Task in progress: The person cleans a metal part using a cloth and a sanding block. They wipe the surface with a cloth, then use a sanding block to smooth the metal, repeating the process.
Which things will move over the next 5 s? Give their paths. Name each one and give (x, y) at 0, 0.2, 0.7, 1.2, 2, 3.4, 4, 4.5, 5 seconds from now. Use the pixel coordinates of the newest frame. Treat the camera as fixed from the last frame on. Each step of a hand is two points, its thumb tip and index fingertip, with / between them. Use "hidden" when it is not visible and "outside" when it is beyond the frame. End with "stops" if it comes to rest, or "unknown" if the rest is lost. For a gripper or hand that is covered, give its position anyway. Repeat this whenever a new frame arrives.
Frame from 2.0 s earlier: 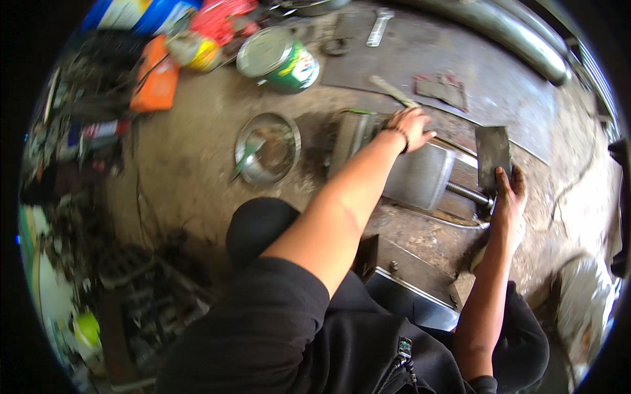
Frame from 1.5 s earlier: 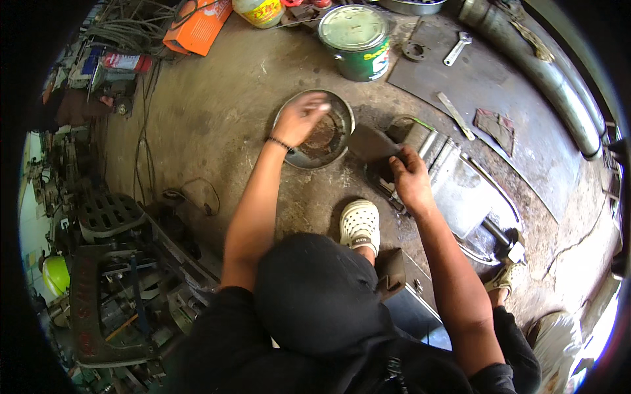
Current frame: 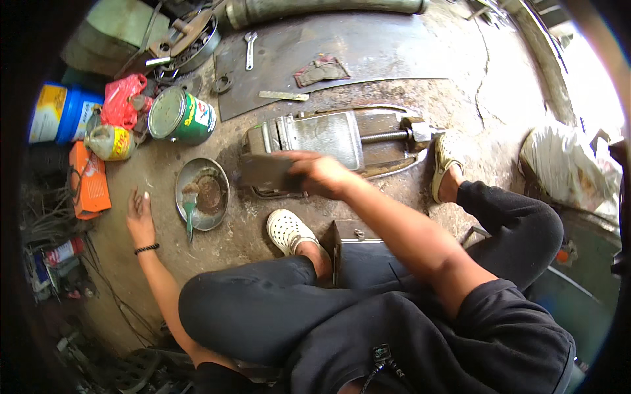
dark gray sandpaper sheet: (269, 172) (398, 128) (445, 129) (418, 128) (418, 143) (411, 128) (413, 128) (420, 146) (416, 133)
left hand: (146, 196)/(136, 187) (178, 130)/(174, 111) (380, 134)/(377, 130) (382, 112)/(372, 99) (380, 115)/(374, 103) stops
right hand: (292, 171)/(269, 158) (417, 133)/(401, 118) (446, 139)/(444, 125) (410, 149)/(414, 125) (406, 151)/(411, 131) (404, 150)/(411, 129) (404, 146)/(413, 126) (405, 153)/(411, 135) (408, 149)/(413, 128)

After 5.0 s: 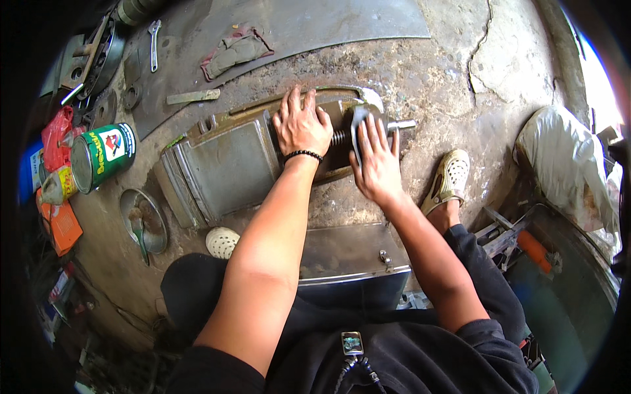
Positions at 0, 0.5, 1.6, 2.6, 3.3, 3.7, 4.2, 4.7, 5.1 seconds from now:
dark gray sandpaper sheet: (368, 133) (364, 129) (369, 139) (366, 143) (369, 146) (367, 129) (374, 130) (377, 143) (364, 137)

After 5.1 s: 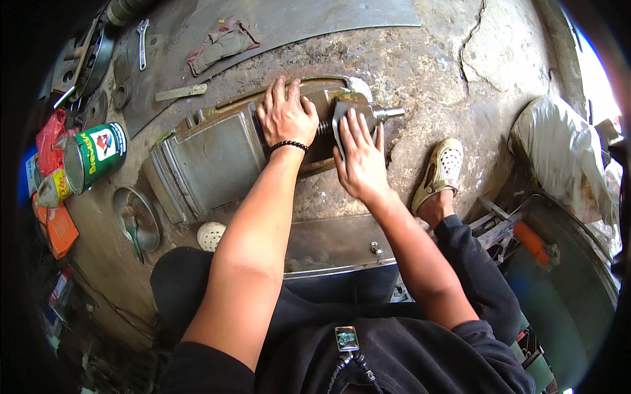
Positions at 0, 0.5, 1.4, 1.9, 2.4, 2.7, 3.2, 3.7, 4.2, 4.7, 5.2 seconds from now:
dark gray sandpaper sheet: (352, 126) (355, 116) (365, 139) (366, 129) (367, 130) (370, 138) (369, 130) (367, 137) (357, 129) (366, 136) (361, 130)
right hand: (338, 156)/(346, 125) (338, 147)/(352, 116) (339, 148)/(361, 121) (341, 145)/(360, 115) (346, 148)/(364, 118) (350, 154)/(362, 123) (380, 149)/(358, 128) (370, 154)/(352, 128) (371, 151)/(353, 124) (369, 153)/(353, 127) (370, 147)/(352, 123)

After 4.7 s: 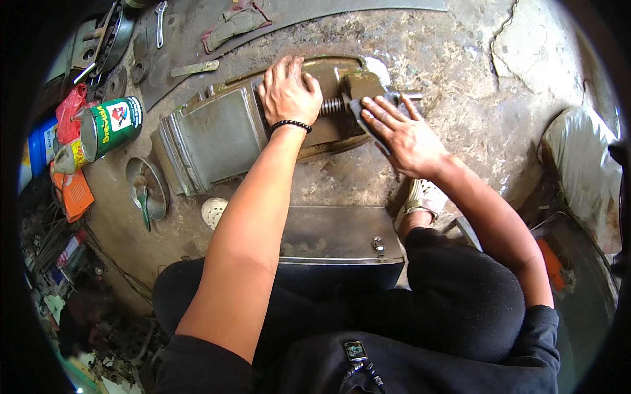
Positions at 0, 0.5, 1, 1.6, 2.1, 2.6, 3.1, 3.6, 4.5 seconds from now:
dark gray sandpaper sheet: (378, 120) (371, 112) (371, 111) (372, 114) (374, 111) (376, 107) (384, 115) (387, 116) (388, 111)

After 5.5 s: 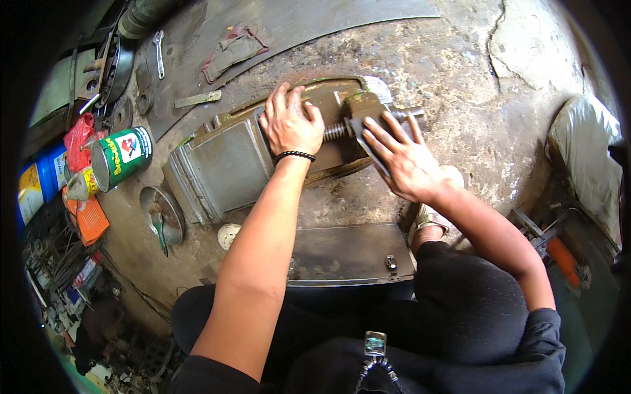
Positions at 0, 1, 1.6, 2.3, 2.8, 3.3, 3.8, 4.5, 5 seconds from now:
dark gray sandpaper sheet: (383, 144) (364, 130) (375, 137) (365, 128) (371, 130) (386, 137) (381, 130) (383, 129) (379, 144)

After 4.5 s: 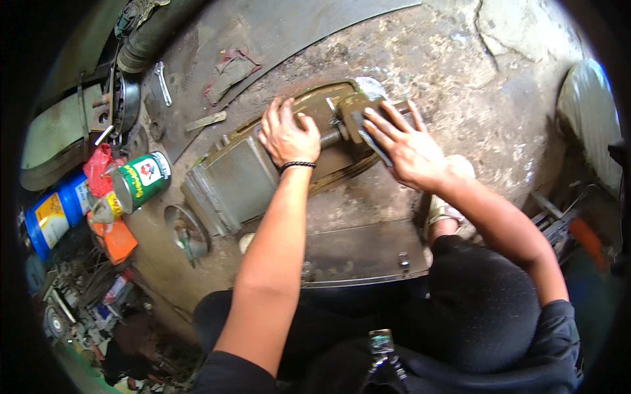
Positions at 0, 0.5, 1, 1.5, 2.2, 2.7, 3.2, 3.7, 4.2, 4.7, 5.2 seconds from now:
dark gray sandpaper sheet: (379, 128) (378, 143) (361, 134) (368, 124) (384, 132) (371, 119) (377, 126) (376, 136) (363, 132) (356, 126) (380, 127)
right hand: (386, 154)/(369, 123) (379, 162)/(358, 133) (376, 161)/(355, 132) (380, 159)/(363, 126) (383, 159)/(368, 125) (380, 154)/(367, 120) (383, 157)/(368, 123) (370, 160)/(360, 131) (366, 162)/(353, 129) (368, 161)/(352, 130) (388, 159)/(373, 128)

